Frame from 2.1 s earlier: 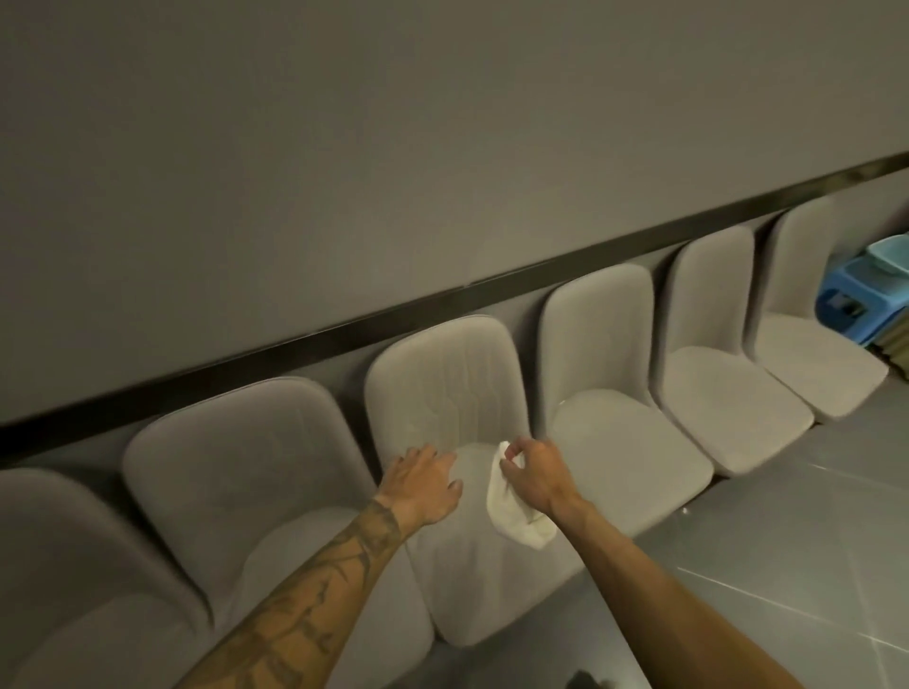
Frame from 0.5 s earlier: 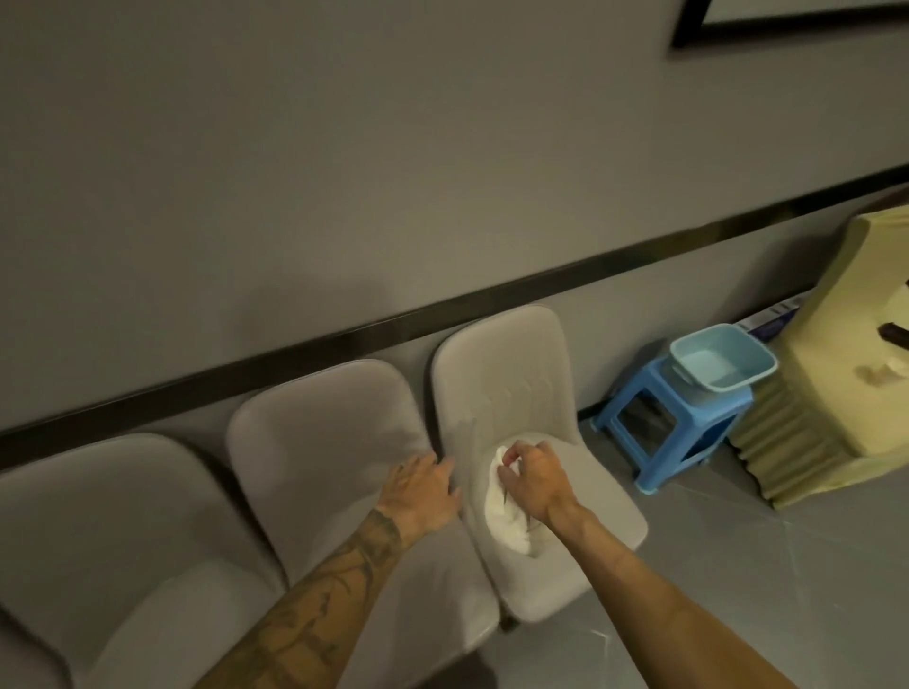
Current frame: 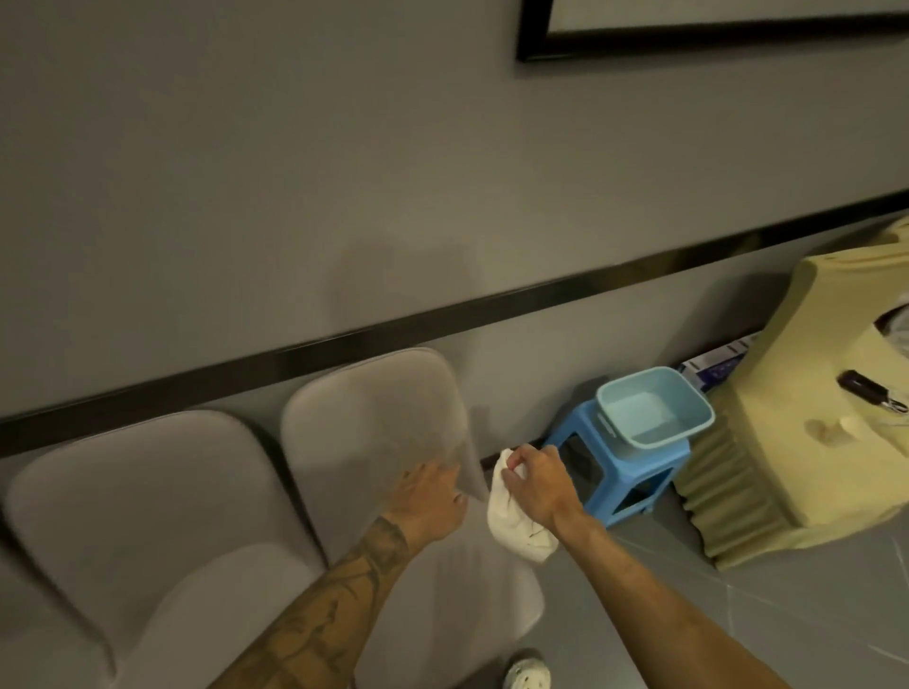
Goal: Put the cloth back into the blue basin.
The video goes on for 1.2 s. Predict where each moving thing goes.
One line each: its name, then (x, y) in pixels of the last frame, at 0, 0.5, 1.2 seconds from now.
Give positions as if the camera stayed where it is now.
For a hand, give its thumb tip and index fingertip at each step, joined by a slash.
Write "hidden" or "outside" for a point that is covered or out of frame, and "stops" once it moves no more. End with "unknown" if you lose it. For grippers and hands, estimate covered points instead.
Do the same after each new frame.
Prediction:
white cloth: (516, 511) (658, 421) (630, 422)
left hand: (464, 491)/(454, 461) (580, 417)/(561, 403) (566, 449)/(549, 439)
right hand: (503, 471)/(507, 468) (642, 391)/(644, 390) (620, 406)/(621, 406)

